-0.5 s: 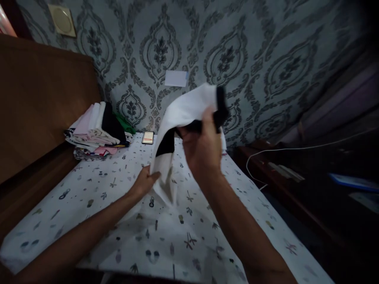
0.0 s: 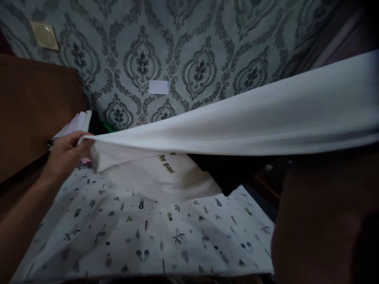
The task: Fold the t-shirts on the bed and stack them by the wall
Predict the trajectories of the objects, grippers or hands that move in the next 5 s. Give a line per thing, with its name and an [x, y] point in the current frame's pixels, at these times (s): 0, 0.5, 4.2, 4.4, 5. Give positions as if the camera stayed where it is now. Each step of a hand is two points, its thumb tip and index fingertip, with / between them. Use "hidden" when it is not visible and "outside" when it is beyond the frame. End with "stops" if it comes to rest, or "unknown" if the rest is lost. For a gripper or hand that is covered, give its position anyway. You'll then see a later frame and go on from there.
white t-shirt with black sleeves: [184, 150] [147, 207] hidden [149, 210] [148, 197]
left hand: [95, 140]/[95, 140] [111, 160]/[110, 159] unknown

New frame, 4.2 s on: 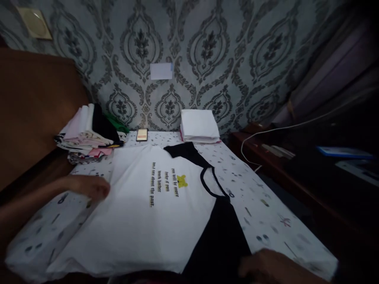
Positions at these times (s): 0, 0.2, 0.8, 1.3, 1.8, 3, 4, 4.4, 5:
white t-shirt with black sleeves: hidden [157, 201] [156, 189] [152, 188] [152, 190] [154, 189] [154, 189] [150, 192] [150, 191]

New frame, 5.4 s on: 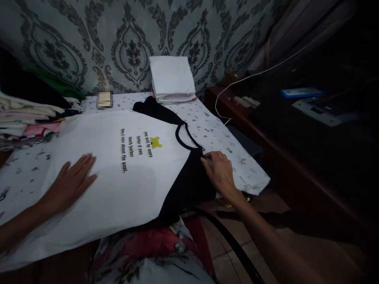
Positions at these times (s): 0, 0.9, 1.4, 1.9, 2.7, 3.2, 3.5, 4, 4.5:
white t-shirt with black sleeves: [124, 164] [125, 166] [125, 166] [125, 149] [127, 149] [132, 151] [128, 149] [127, 150] [125, 149]
left hand: [93, 179]/[95, 161] [46, 211]/[40, 216] unknown
right hand: [203, 159]/[203, 160] [198, 204]/[197, 197] [210, 223]/[205, 215] [197, 127]/[195, 130] [194, 155]/[197, 155] unknown

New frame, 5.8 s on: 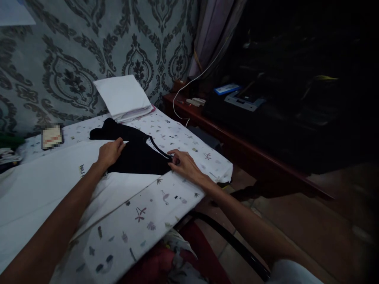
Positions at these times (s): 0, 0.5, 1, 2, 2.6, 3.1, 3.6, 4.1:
white t-shirt with black sleeves: [86, 181] [82, 185] [82, 189] [86, 188] [89, 185] stops
left hand: [125, 144]/[123, 146] [115, 153]/[111, 152] [104, 162]/[101, 163] outside outside [29, 229]/[37, 215] [11, 234]/[19, 214] outside
right hand: [170, 163]/[167, 155] [169, 163]/[168, 156] [144, 161]/[143, 159] [115, 164]/[112, 157] [115, 164]/[112, 157] [113, 153]/[113, 151] [110, 151]/[109, 150] outside

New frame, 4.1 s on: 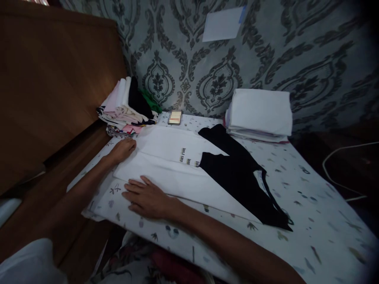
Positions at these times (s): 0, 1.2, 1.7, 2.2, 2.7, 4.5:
left hand: [135, 147]/[136, 149] [203, 164]/[210, 161] [184, 133]/[184, 130] [216, 128]/[212, 130] [173, 134]/[173, 134] [136, 150]/[135, 151]
right hand: [129, 207]/[124, 194] [189, 193]/[182, 190] [231, 145]/[226, 143] [232, 135]/[233, 134] [226, 135]/[233, 137] [259, 202]/[259, 220]

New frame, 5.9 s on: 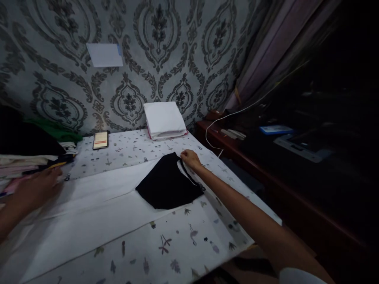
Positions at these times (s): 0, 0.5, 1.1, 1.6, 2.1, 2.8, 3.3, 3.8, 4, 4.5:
right hand: [181, 155]/[180, 155] [183, 158]/[181, 156] [164, 164]/[167, 154] [161, 162]/[162, 152] [157, 171]/[155, 163] [174, 164]/[175, 164] [173, 163]/[173, 161] [172, 163]/[170, 157] [169, 163]/[171, 157] [176, 174]/[175, 166]

